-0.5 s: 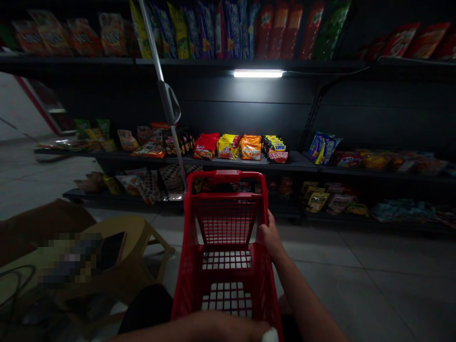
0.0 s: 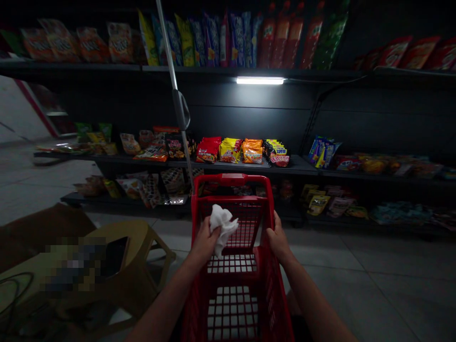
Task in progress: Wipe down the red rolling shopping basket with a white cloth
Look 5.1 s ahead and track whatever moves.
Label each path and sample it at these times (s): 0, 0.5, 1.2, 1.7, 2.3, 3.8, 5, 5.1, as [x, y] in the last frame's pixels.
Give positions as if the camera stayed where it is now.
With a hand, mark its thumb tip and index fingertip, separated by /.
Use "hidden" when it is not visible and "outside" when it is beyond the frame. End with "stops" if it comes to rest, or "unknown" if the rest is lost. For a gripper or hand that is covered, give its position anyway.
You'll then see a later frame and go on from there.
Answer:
red rolling shopping basket: [234, 270] [237, 260] [235, 255] [239, 259] [242, 260] [241, 245] [240, 253] [240, 253]
white cloth: [222, 226] [240, 197] [254, 197] [215, 195] [254, 197] [216, 161] [218, 193] [226, 193]
left hand: [218, 225]/[216, 217] [245, 201]/[249, 195] [260, 201]/[265, 196] [217, 199]/[222, 195] [259, 202]/[266, 199] [225, 165]/[224, 158] [219, 199]/[228, 193] [230, 201]/[239, 194]

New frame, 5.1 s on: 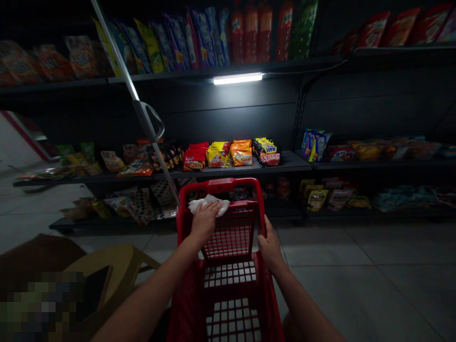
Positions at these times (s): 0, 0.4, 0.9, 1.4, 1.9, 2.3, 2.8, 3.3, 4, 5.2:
red rolling shopping basket: [226, 276] [230, 278] [229, 280] [228, 281] [232, 279] [231, 268] [239, 255] [241, 242] [235, 229] [220, 232]
white cloth: [209, 206] [246, 203] [183, 213] [188, 217] [193, 277] [202, 218] [192, 301] [185, 256] [187, 259] [268, 231]
left hand: [214, 214]/[224, 205] [255, 214]/[263, 208] [185, 221]/[195, 216] [185, 233]/[196, 217] [184, 295]/[199, 271] [199, 231]/[209, 215] [186, 331]/[197, 302] [183, 274]/[189, 257] [186, 272]/[192, 258] [272, 235]/[273, 224]
right hand: [260, 235]/[264, 214] [265, 238]/[268, 215] [263, 237]/[267, 215] [263, 237]/[268, 216] [268, 236]/[273, 215] [268, 229]/[276, 211] [273, 221]/[280, 205] [273, 222]/[286, 209] [291, 229]/[311, 218] [275, 216]/[281, 226]

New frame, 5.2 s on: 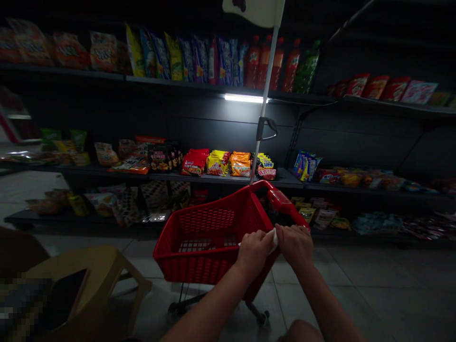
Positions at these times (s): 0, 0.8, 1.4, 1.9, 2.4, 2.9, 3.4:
white cloth: [269, 240] [182, 262] [261, 246] [245, 244] [191, 261] [184, 262] [250, 246]
left hand: [273, 244]/[274, 234] [191, 265]/[193, 261] [261, 248]/[264, 241] [270, 247]/[267, 237] [207, 260]/[208, 259] [196, 261]/[203, 259] [273, 245]/[271, 242]
right hand: [277, 226]/[282, 237] [274, 226]/[277, 237] [284, 226]/[287, 237] [280, 224]/[284, 235] [286, 224]/[288, 235] [289, 221]/[291, 232] [292, 224]/[294, 234]

